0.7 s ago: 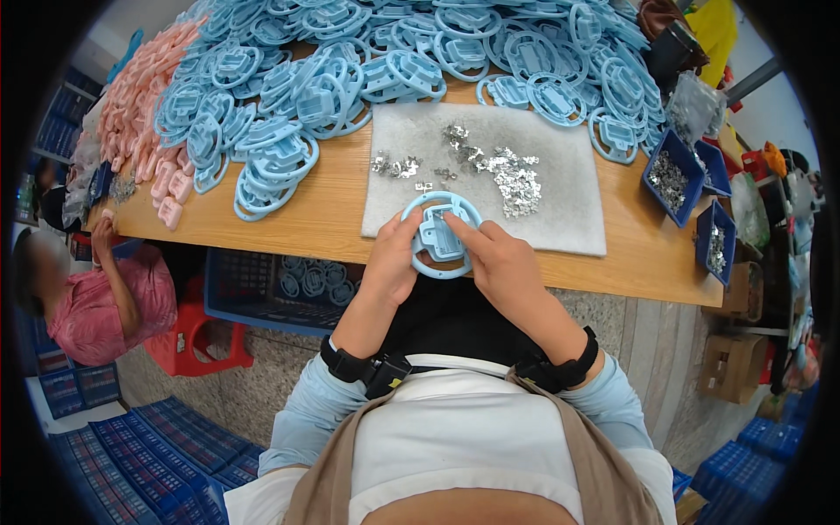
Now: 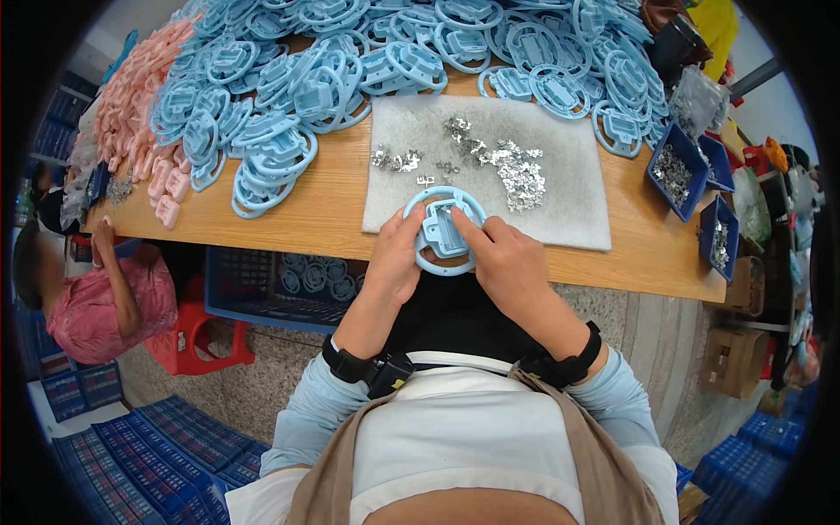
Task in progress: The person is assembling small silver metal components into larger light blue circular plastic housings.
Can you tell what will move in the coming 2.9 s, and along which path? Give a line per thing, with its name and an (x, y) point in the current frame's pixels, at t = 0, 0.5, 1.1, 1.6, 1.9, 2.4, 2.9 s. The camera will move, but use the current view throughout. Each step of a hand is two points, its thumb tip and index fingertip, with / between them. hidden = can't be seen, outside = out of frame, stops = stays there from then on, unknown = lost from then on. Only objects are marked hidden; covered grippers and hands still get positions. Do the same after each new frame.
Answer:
light blue circular plastic housing: (444, 231) (444, 232) (452, 234) (434, 239) (428, 244) (422, 246) (427, 228)
thin metal tool: hidden hidden (488, 203) (474, 208) (449, 125) (436, 115) (420, 140)
left hand: (420, 204)/(438, 202) (422, 203)/(438, 202) (432, 201)/(451, 204) (426, 211)/(431, 212) (409, 213)/(418, 215) (401, 214)/(412, 215) (421, 192)/(421, 180)
right hand: (483, 247)/(457, 212) (468, 250)/(458, 214) (485, 225)/(477, 193) (473, 230)/(458, 205) (461, 135)/(454, 128) (448, 128)/(442, 122) (434, 165)/(435, 158)

